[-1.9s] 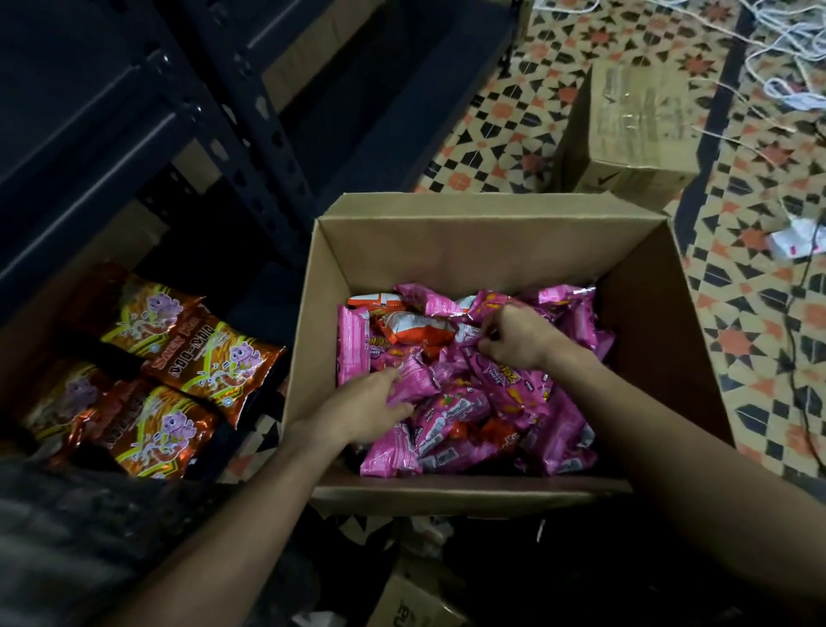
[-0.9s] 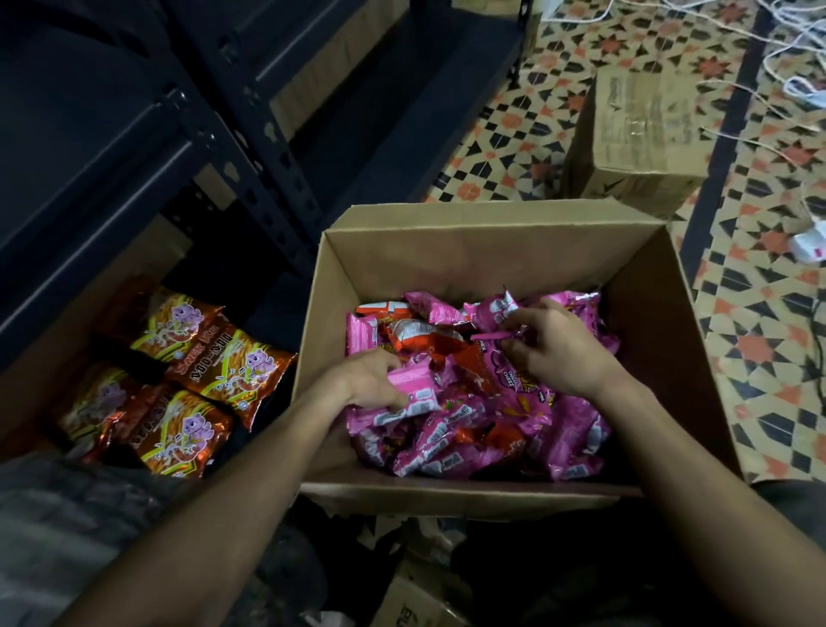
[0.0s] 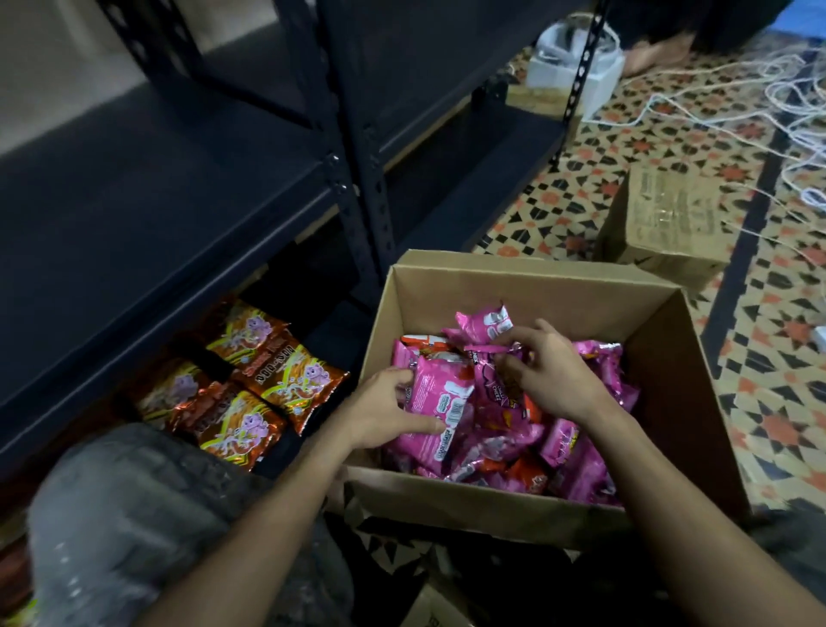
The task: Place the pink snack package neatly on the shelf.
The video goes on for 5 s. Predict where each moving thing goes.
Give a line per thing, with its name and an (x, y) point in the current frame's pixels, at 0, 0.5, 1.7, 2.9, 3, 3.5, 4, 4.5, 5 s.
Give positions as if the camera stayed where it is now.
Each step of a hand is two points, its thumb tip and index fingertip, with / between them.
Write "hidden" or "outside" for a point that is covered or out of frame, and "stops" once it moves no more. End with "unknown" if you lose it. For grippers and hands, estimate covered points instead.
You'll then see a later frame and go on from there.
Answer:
pink snack packet: (435, 411) (157, 367) outside outside stops
pink snack packet: (498, 385) (294, 277) outside outside stops
pink snack packet: (485, 326) (219, 173) (4, 225) outside stops
left hand: (449, 427)/(434, 397) (197, 364)/(192, 310) outside outside outside outside outside outside outside
right hand: (501, 358)/(491, 349) (259, 225)/(240, 211) outside/(41, 143) outside outside outside outside outside outside

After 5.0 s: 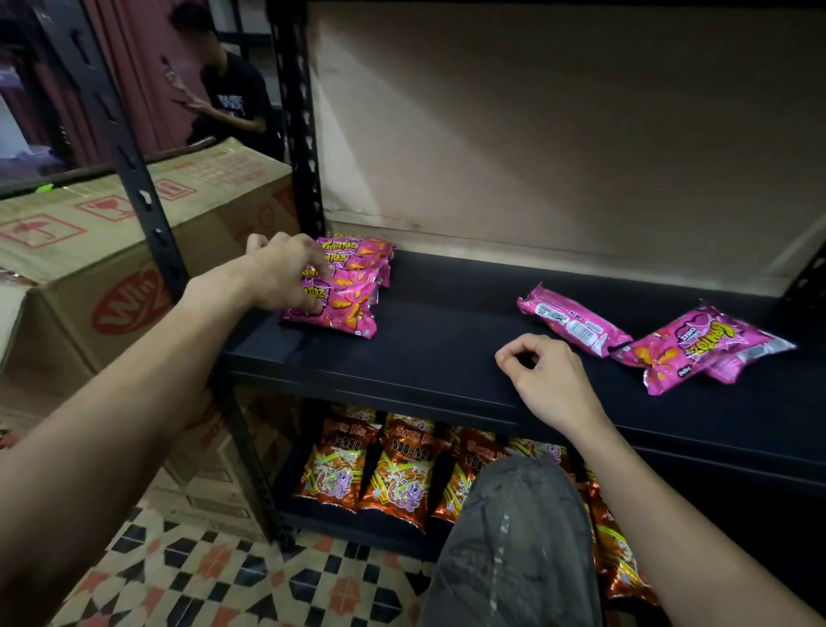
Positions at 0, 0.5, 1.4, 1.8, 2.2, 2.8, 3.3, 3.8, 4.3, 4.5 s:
pink snack packet: (573, 321) (573, 321) (605, 317) (589, 314) (544, 319) (544, 324) (571, 318) (504, 280) (464, 263) (460, 261)
pink snack packet: (687, 348) (687, 348) (677, 346) (667, 349) (637, 348) (640, 350) (642, 350) (638, 351) (629, 351) (620, 354)
left hand: (323, 310)/(329, 280) (319, 315)/(334, 276) (542, 331)/(577, 289) (557, 302)/(552, 290) (519, 289)/(508, 302) (515, 314)/(536, 305) (550, 291)/(530, 296) (501, 309)/(498, 273) (470, 288)/(461, 258) (468, 285)/(458, 255)
right hand: (501, 355)/(494, 359) (500, 354)/(494, 358) (667, 340)/(668, 323) (641, 351)/(650, 329) (619, 350)/(619, 331) (628, 350)/(624, 336) (629, 349)/(625, 336) (628, 350)/(625, 335) (619, 351)/(614, 335) (607, 354)/(597, 332)

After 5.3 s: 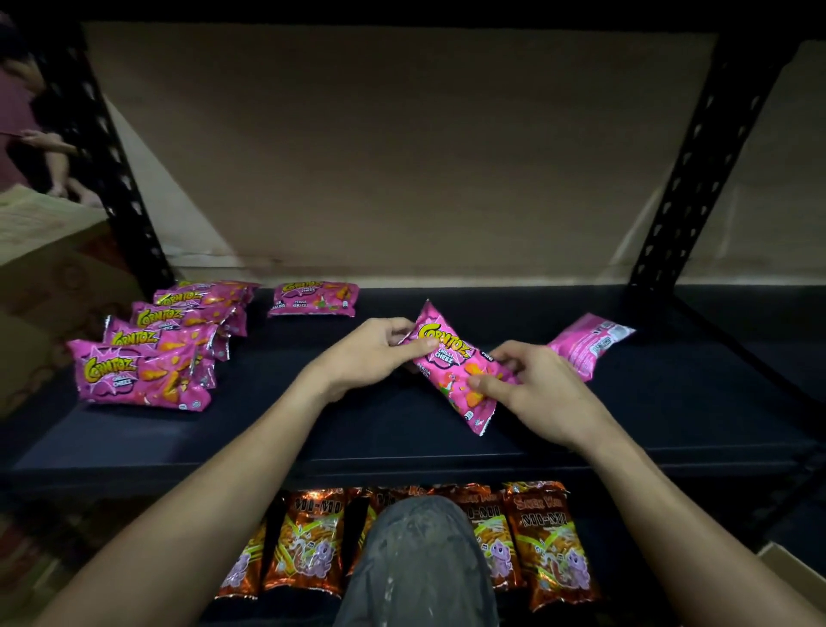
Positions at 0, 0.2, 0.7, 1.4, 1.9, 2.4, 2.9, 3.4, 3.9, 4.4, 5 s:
pink snack packet: (454, 367) (437, 360) (325, 304) (310, 306) (306, 308) (307, 310) (308, 311) (286, 318) stops
pink snack packet: (591, 343) (591, 343) (591, 343) (591, 343) (591, 343) (591, 343) (591, 343) (583, 334) (588, 346) (501, 354) (412, 341)
left hand: (435, 343)/(435, 342) (412, 348)/(406, 339) (306, 301)/(289, 292) (292, 303)/(264, 301) (288, 307)/(266, 298) (286, 309)/(256, 304) (293, 308)/(266, 301) (345, 304)/(327, 283) (469, 376)/(467, 358) (489, 393)/(484, 321) (386, 347)/(370, 335)
right hand: (466, 379)/(483, 374) (460, 376)/(469, 358) (483, 381)/(481, 384) (484, 386)/(478, 389) (485, 386)/(479, 389) (483, 385)/(477, 388) (483, 386)/(478, 389) (558, 355)/(550, 360) (575, 363)/(583, 390) (516, 353)/(517, 377) (479, 372)/(478, 386)

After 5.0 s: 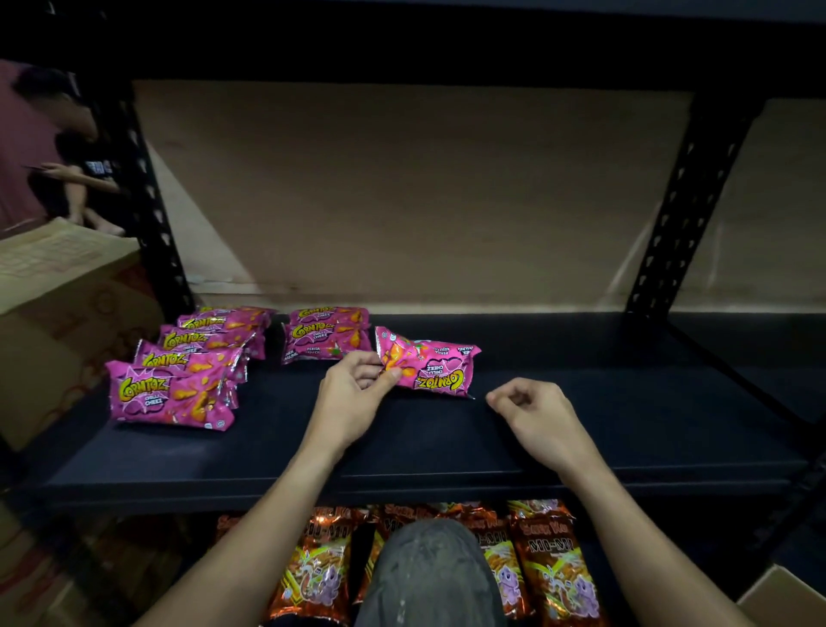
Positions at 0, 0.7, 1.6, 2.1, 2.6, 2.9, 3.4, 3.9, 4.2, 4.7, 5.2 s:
pink snack packet: (429, 363) (444, 366) (337, 354) (332, 349) (330, 349) (346, 347) (315, 351) stops
left hand: (401, 370)/(385, 358) (427, 345)/(408, 311) (324, 359)/(324, 324) (319, 351)/(319, 321) (317, 353)/(318, 318) (362, 353)/(356, 324) (665, 548)/(671, 520) outside outside outside outside
right hand: (488, 394)/(487, 407) (453, 353)/(460, 325) (473, 401)/(467, 399) (469, 404)/(465, 403) (470, 406)/(465, 407) (472, 406)/(468, 404) (697, 555)/(691, 544) outside outside outside outside

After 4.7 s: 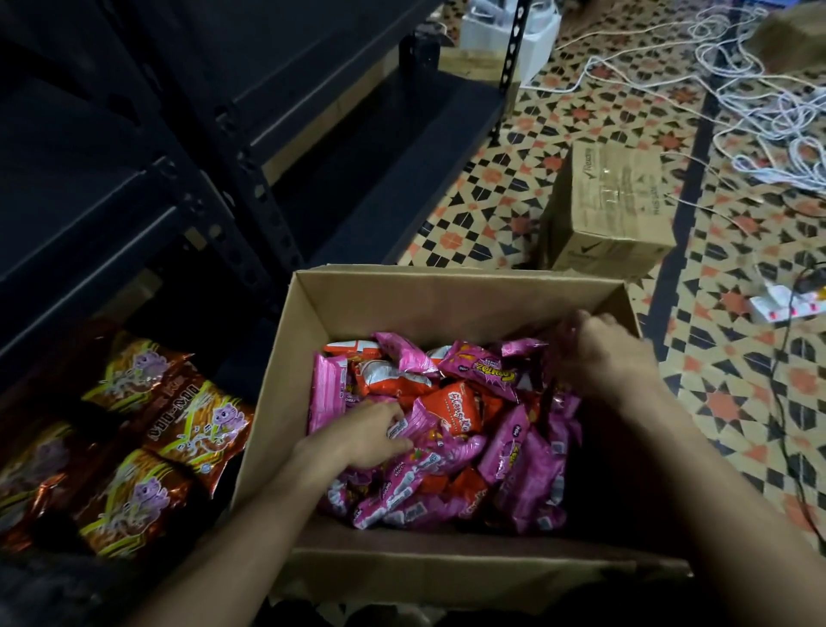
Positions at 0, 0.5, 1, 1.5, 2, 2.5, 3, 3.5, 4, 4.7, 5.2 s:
pink snack packet: (407, 353) (407, 353) (407, 353) (407, 353) (428, 344) (392, 384) (35, 462) hidden outside hidden hidden
pink snack packet: hidden hidden hidden hidden (416, 440) (402, 448) (58, 430) hidden outside hidden hidden
pink snack packet: (481, 370) (481, 370) (481, 370) (515, 343) (495, 339) (459, 346) (111, 242) outside outside outside outside
pink snack packet: (558, 352) (514, 345) (535, 342) (569, 345) (538, 369) (499, 389) (279, 327) outside outside outside outside
left hand: (413, 442)/(404, 410) (425, 448)/(417, 422) (427, 459)/(416, 444) (437, 450)/(427, 418) (432, 330)/(417, 346) (398, 381)/(395, 384) outside/(20, 443) unknown
right hand: (548, 357)/(569, 330) (511, 379)/(510, 336) (530, 356)/(528, 353) (560, 343)/(557, 335) (541, 349)/(534, 347) (504, 358)/(497, 360) (249, 256)/(228, 251) outside outside unknown

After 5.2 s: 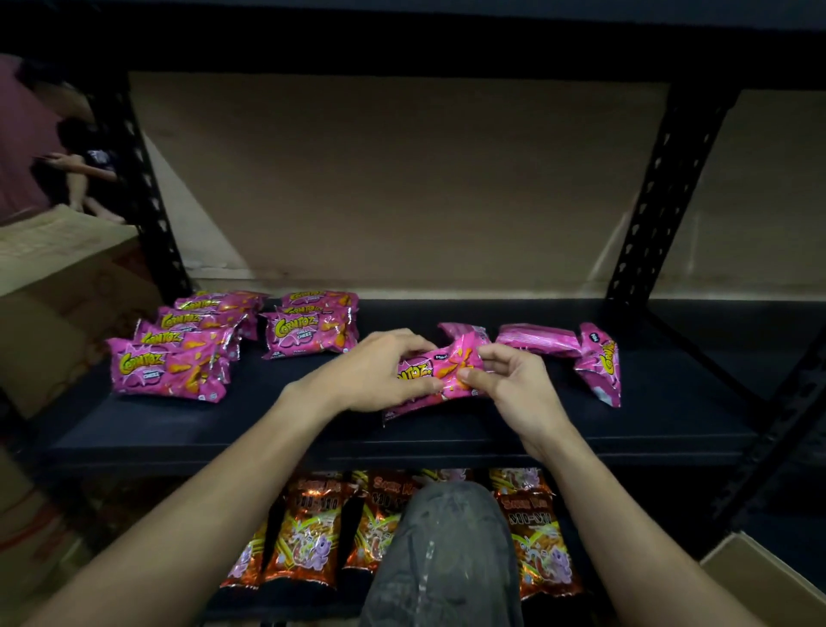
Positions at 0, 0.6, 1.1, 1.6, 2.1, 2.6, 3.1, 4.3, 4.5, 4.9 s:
pink snack packet: (436, 376) (329, 356) (307, 350) (296, 351) (275, 363) stops
pink snack packet: (463, 334) (463, 334) (463, 334) (463, 334) (462, 351) (483, 356) (447, 369) (306, 377) (299, 378) (297, 380)
left hand: (445, 381)/(440, 344) (339, 371)/(332, 337) (319, 355)/(317, 315) (318, 353)/(311, 314) (376, 367)/(378, 338) (439, 406)/(439, 388) (435, 348)/(410, 333) (305, 370)/(306, 341) (300, 366)/(300, 333) (289, 368)/(299, 329)
right hand: (459, 374)/(456, 362) (451, 386)/(443, 383) (448, 386)/(440, 385) (443, 387)/(434, 387) (455, 379)/(484, 349) (522, 362)/(508, 372) (499, 363)/(475, 390) (447, 388)/(437, 394) stops

